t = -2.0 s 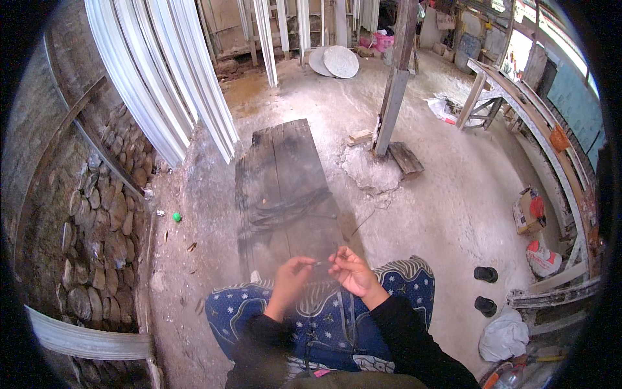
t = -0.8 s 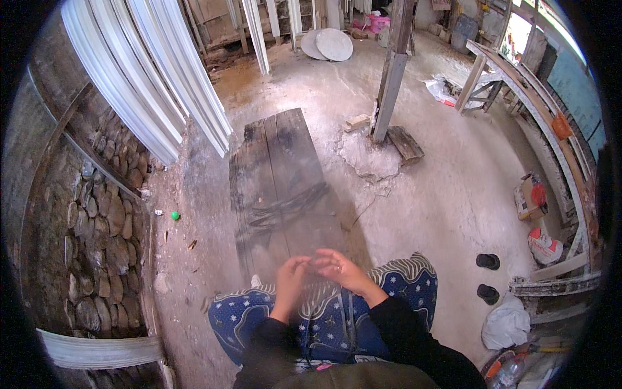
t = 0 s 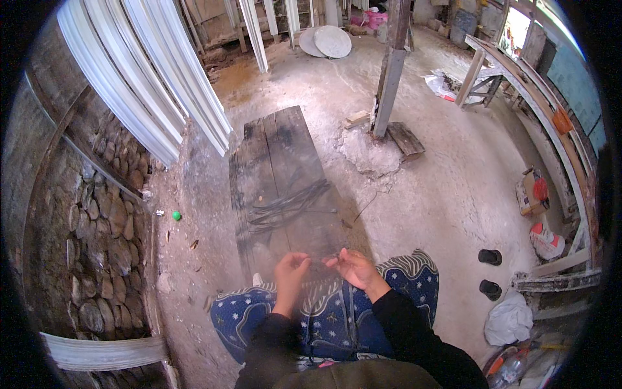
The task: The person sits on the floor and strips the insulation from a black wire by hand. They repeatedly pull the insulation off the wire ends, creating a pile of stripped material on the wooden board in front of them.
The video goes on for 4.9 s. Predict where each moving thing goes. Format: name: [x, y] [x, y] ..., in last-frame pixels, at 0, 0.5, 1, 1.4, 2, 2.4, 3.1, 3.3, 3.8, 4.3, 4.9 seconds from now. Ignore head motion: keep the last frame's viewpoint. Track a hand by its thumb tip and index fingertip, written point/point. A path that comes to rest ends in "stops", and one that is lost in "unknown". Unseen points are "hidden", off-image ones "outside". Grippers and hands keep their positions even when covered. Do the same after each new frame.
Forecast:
thin black wire strip: [318, 260] [323, 264] [317, 256] [313, 261] [332, 265] [310, 264] [317, 263] [309, 266] [336, 267] [316, 263] [326, 261]
left hand: [307, 260]/[305, 257] [321, 271]/[314, 255] [307, 259]/[302, 259] [302, 257]/[298, 254] [326, 276]/[325, 261] [302, 257]/[299, 258] [301, 256]/[296, 259] [301, 255]/[296, 259] [330, 277]/[323, 277] [305, 259]/[304, 260] [313, 264]/[308, 266]
right hand: [346, 251]/[334, 257] [328, 261]/[333, 263] [334, 256]/[330, 251] [335, 264]/[325, 264] [336, 249]/[338, 244] [333, 268]/[327, 267] [333, 259]/[330, 257] [332, 276]/[325, 272] [340, 246]/[345, 245] [334, 268]/[332, 268] [336, 254]/[336, 249]

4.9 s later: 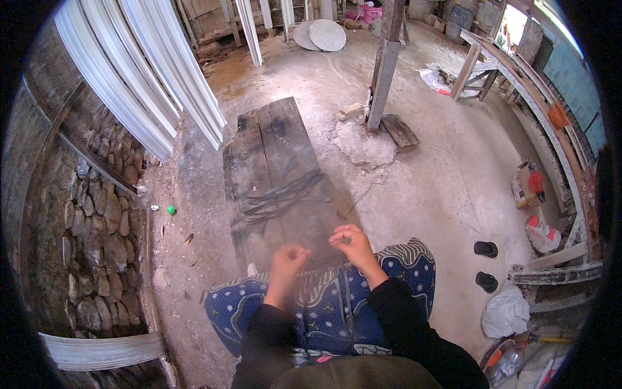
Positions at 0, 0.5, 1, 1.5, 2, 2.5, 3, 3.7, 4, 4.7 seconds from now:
thin black wire strip: [322, 250] [319, 251] [323, 252] [321, 254] [329, 254] [318, 255] [338, 262] [299, 262] [299, 264] [320, 268]
left hand: [309, 253]/[304, 255] [308, 252]/[305, 252] [315, 258]/[309, 259] [312, 256]/[311, 255] [322, 264]/[319, 262] [307, 252]/[304, 252] [340, 277]/[338, 280] [281, 244]/[281, 245] [280, 243]/[279, 244] [311, 262]/[312, 256]
right hand: [332, 243]/[332, 238] [329, 252]/[331, 250] [330, 242]/[331, 237] [331, 251]/[331, 247] [334, 241]/[333, 236] [330, 256]/[329, 253] [331, 239]/[329, 235] [317, 267]/[318, 264] [317, 270]/[319, 268] [326, 276]/[326, 275]

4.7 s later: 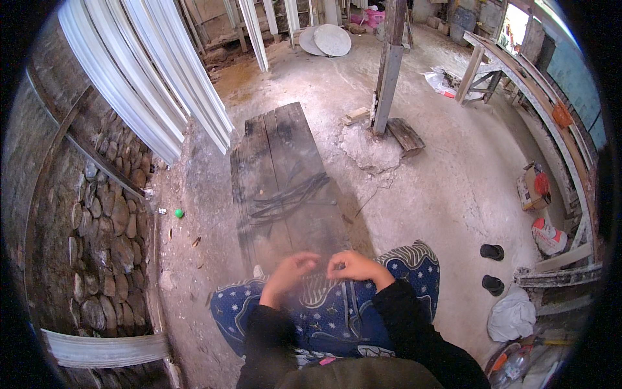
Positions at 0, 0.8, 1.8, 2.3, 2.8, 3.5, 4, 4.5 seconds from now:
thin black wire strip: [324, 269] [336, 227] [319, 253] stops
left hand: [315, 264]/[316, 258] [299, 248]/[299, 246] [316, 254]/[318, 252] [315, 251]/[316, 255] [310, 249]/[310, 254] [310, 249]/[307, 253] stops
right hand: [329, 277]/[330, 276] [382, 218]/[376, 209] [322, 253]/[323, 251] [320, 256]/[323, 252] [318, 261]/[315, 254] [319, 254]/[315, 248] [321, 251]/[321, 254] [323, 253]/[321, 250]

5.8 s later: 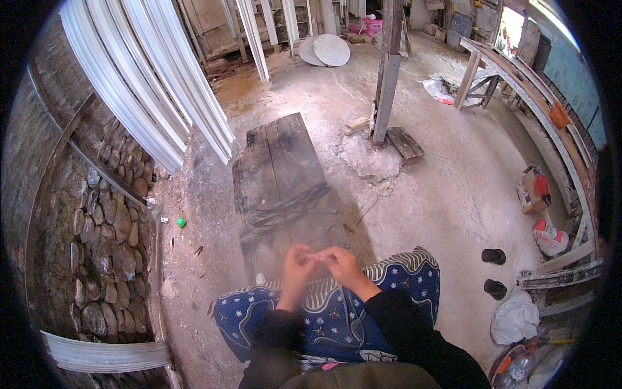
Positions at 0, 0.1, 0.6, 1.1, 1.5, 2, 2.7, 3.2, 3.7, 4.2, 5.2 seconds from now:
thin black wire strip: [314, 257] [320, 252] [324, 255] [322, 255] [324, 256] [326, 256] [326, 256] [324, 256] [315, 261] [326, 257] [334, 254]
left hand: [316, 256]/[307, 248] [318, 254]/[310, 247] [322, 257]/[311, 249] [319, 257]/[311, 250] [320, 257]/[316, 253] [321, 256]/[320, 253] [323, 258]/[321, 253] [323, 258]/[323, 256] [310, 251]/[310, 253] [325, 258]/[327, 255] [335, 267]/[333, 254]
right hand: [324, 257]/[324, 255] [325, 251]/[324, 251] [326, 252]/[325, 252] [328, 257]/[327, 253] [326, 257]/[328, 256] [329, 254]/[329, 253] [328, 256]/[328, 254] [327, 258]/[325, 256] [320, 261]/[319, 258] [327, 256]/[332, 251] [341, 245]/[342, 241]

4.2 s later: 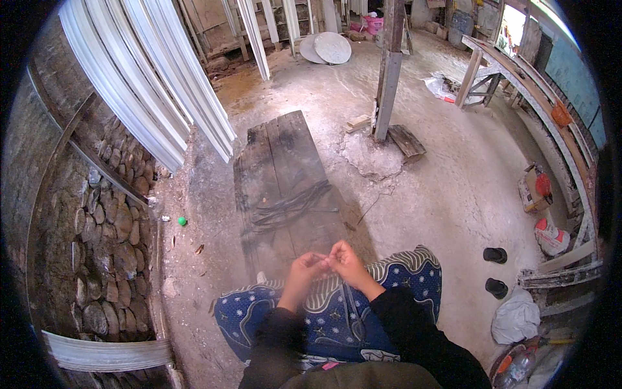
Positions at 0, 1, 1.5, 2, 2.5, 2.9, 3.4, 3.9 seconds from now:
left hand: [325, 261]/[327, 257] [335, 270]/[333, 256] [324, 259]/[326, 257] [310, 256]/[309, 250] [319, 260]/[312, 247] [325, 263]/[318, 260] [307, 253]/[303, 253] [303, 252]/[297, 247]
right hand: [327, 259]/[332, 254] [341, 248]/[342, 244] [328, 258]/[327, 251] [337, 253]/[328, 245] [336, 256]/[333, 248] [348, 246]/[342, 239] [337, 249]/[336, 246] [336, 266]/[329, 263]

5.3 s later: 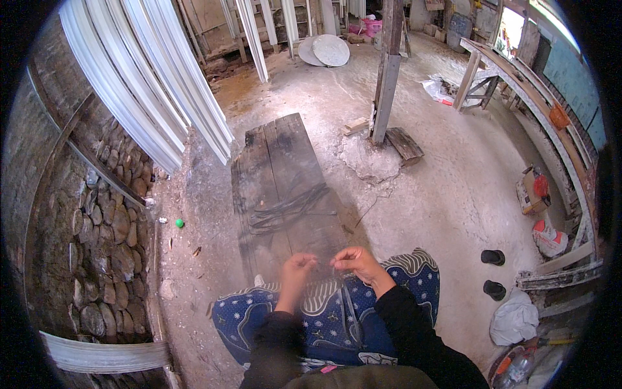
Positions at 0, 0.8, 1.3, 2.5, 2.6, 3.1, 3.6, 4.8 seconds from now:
thin black wire strip: [326, 264] [313, 262] [333, 261] [337, 262] [341, 266] [317, 259] [318, 259] [321, 252]
left hand: [315, 260]/[314, 259] [305, 251]/[300, 252] [328, 270]/[326, 271] [333, 274]/[333, 273] [341, 286]/[341, 287] [304, 255]/[301, 253] [307, 256]/[305, 259] [305, 254]/[305, 253]
right hand: [336, 265]/[335, 262] [330, 276]/[327, 275] [335, 259]/[336, 255] [336, 253]/[341, 253] [339, 250]/[342, 250] [331, 268]/[327, 266] [330, 277]/[328, 273] [335, 251]/[334, 251]

